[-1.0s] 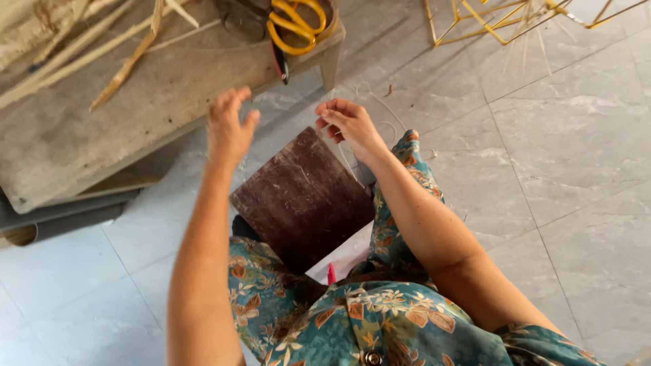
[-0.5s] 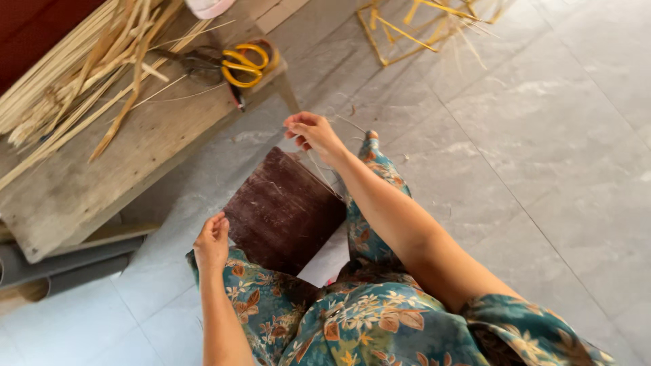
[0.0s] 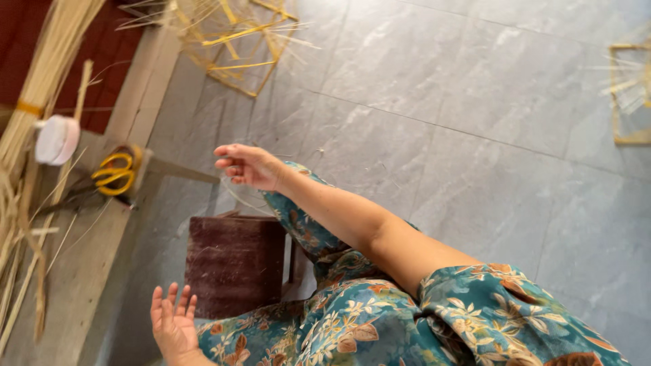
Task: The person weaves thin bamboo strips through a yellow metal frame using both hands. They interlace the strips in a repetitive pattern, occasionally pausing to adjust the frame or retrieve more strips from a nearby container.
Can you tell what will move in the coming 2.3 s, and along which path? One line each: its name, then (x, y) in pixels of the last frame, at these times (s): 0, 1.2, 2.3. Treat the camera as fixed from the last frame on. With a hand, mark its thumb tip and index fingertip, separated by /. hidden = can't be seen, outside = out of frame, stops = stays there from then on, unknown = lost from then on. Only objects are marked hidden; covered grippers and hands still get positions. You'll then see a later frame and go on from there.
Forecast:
thin pale bamboo strip: (234, 195) hidden (218, 206)
left hand: (164, 299)/(158, 287) (158, 312)/(145, 303) (225, 332)/(223, 333)
right hand: (224, 147)/(212, 150) (232, 150)/(223, 147) (234, 184)/(232, 190)

